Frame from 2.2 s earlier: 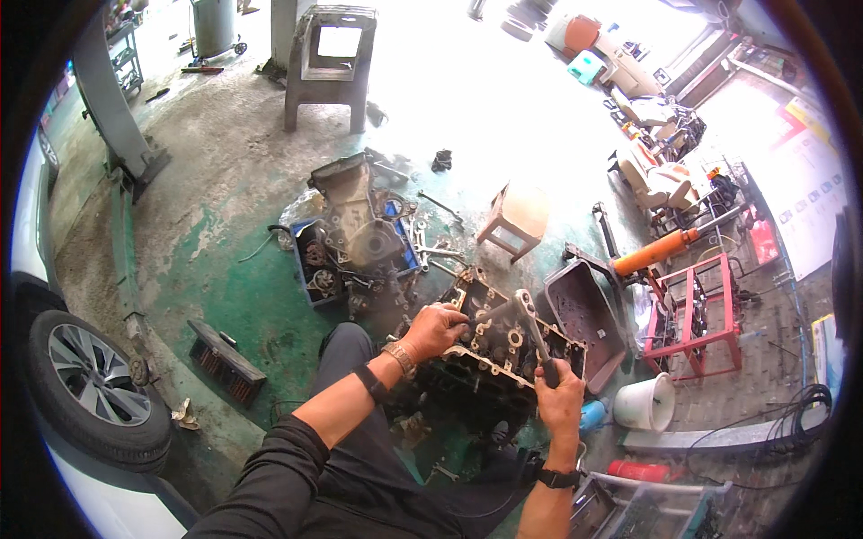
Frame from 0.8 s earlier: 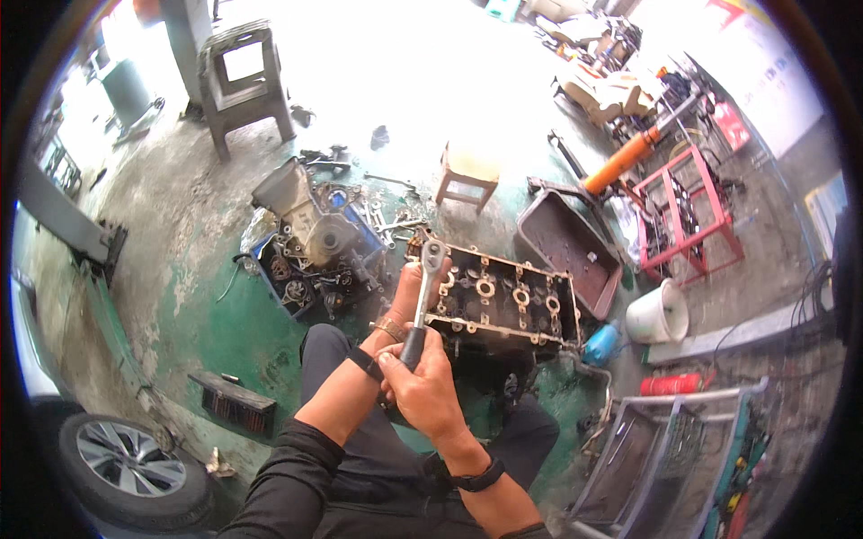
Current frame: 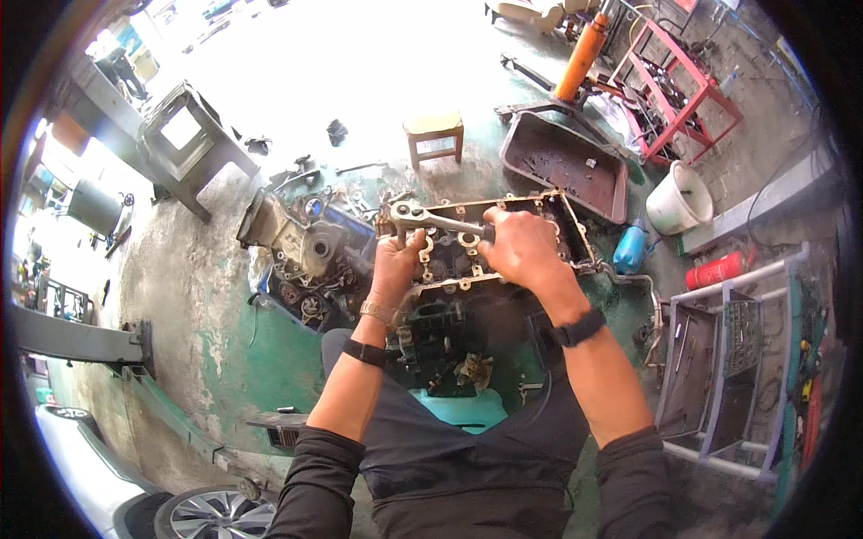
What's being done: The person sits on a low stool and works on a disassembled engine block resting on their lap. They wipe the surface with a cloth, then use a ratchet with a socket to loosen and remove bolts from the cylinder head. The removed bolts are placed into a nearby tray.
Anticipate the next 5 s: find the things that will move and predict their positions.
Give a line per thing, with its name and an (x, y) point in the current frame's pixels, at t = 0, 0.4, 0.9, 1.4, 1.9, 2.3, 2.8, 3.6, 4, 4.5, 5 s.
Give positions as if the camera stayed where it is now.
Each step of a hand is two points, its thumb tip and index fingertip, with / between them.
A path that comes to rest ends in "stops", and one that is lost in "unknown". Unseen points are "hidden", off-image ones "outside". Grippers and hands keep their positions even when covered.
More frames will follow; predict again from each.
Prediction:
steel ratchet with black grip and socket extension: (456, 225) (370, 285) (348, 286) (434, 252) (425, 247) (426, 247) (425, 247) (389, 284) (450, 231) (433, 261) (440, 254)
left hand: (422, 232)/(425, 248) (411, 239)/(405, 255) (406, 242)/(404, 256) (413, 244)/(422, 248) (410, 235)/(410, 251) (411, 233)/(413, 250) (409, 233)/(413, 249) (413, 235)/(407, 258) (418, 239)/(420, 258) (421, 236)/(424, 254) (418, 243)/(424, 249)
right hand: (484, 248)/(492, 226) (358, 340)/(372, 302) (330, 341)/(349, 324) (460, 286)/(452, 259) (457, 281)/(445, 244) (455, 282)/(455, 260) (455, 280)/(449, 251) (379, 323)/(392, 275) (486, 254)/(465, 233) (447, 335)/(457, 265) (486, 290)/(470, 261)

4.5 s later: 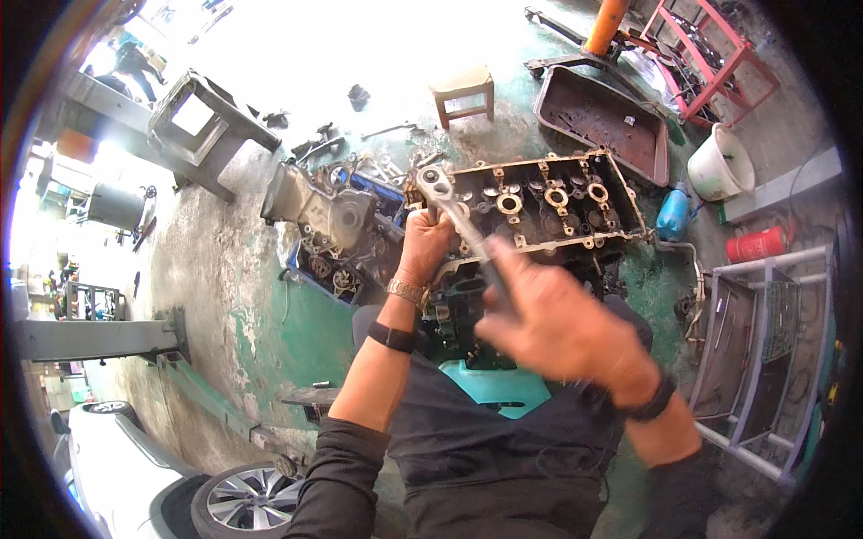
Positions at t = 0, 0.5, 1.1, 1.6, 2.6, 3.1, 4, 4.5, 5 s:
steel ratchet with black grip and socket extension: (469, 233) (477, 224) (479, 200) (453, 211) (462, 200) (439, 226) (460, 158) (452, 152) (479, 212)
left hand: (455, 204)/(459, 223) (452, 211)/(459, 217) (448, 205)/(452, 222) (434, 203)/(438, 227) (438, 196)/(439, 227) (443, 201)/(445, 217) (444, 198)/(448, 221) (443, 197)/(446, 220) (447, 209)/(441, 222)
right hand: (487, 322)/(497, 240) (531, 266)/(512, 234) (517, 237)/(526, 205) (491, 245)/(502, 219) (504, 240)/(509, 206) (449, 286)/(446, 234) (502, 137)/(492, 137) (490, 133)/(486, 114) (523, 257)/(529, 209)

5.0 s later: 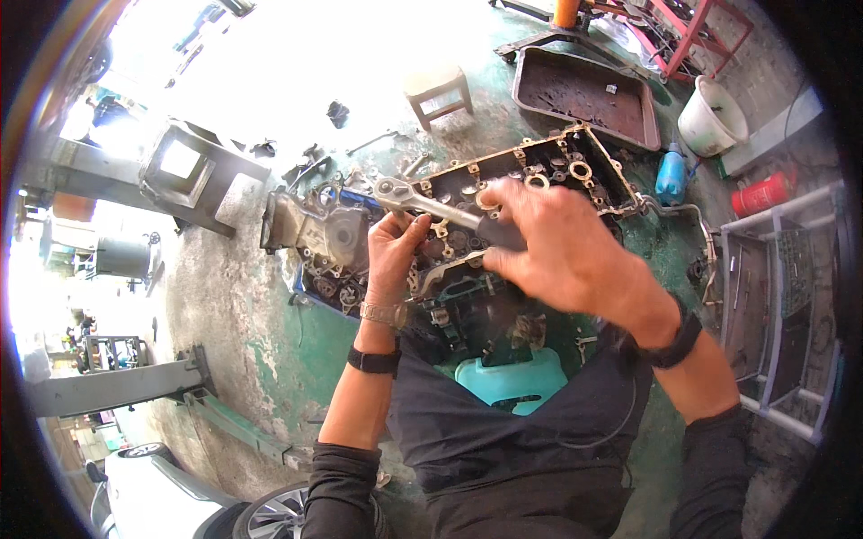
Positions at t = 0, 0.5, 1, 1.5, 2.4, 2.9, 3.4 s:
steel ratchet with black grip and socket extension: (452, 214) (427, 266) (431, 157) (453, 173) (457, 184) (439, 161) (368, 211)
left hand: (424, 216)/(421, 230) (428, 211)/(421, 232) (428, 212)/(432, 232) (430, 212)/(435, 231) (427, 215)/(437, 233) (435, 216)/(440, 242) (430, 221)/(439, 218)
right hand: (498, 255)/(498, 204) (484, 333)/(459, 266) (469, 130)/(463, 112) (506, 178)/(507, 138) (519, 178)/(499, 169) (423, 129)/(441, 99) (324, 267)/(292, 248)

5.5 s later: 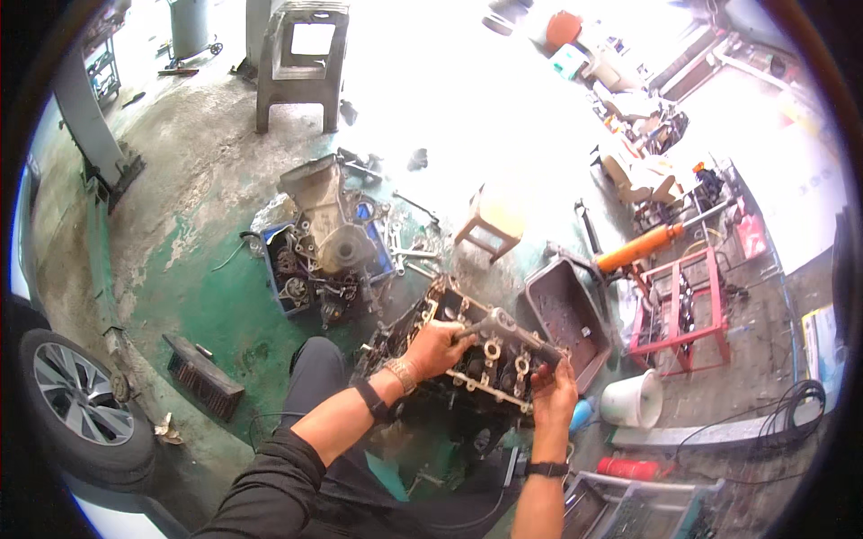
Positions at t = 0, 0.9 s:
steel ratchet with black grip and socket extension: (523, 338) (447, 309)
left hand: (474, 338)/(464, 339) (477, 321)/(477, 315)
right hand: (564, 361)/(560, 352) (393, 330)/(378, 310)

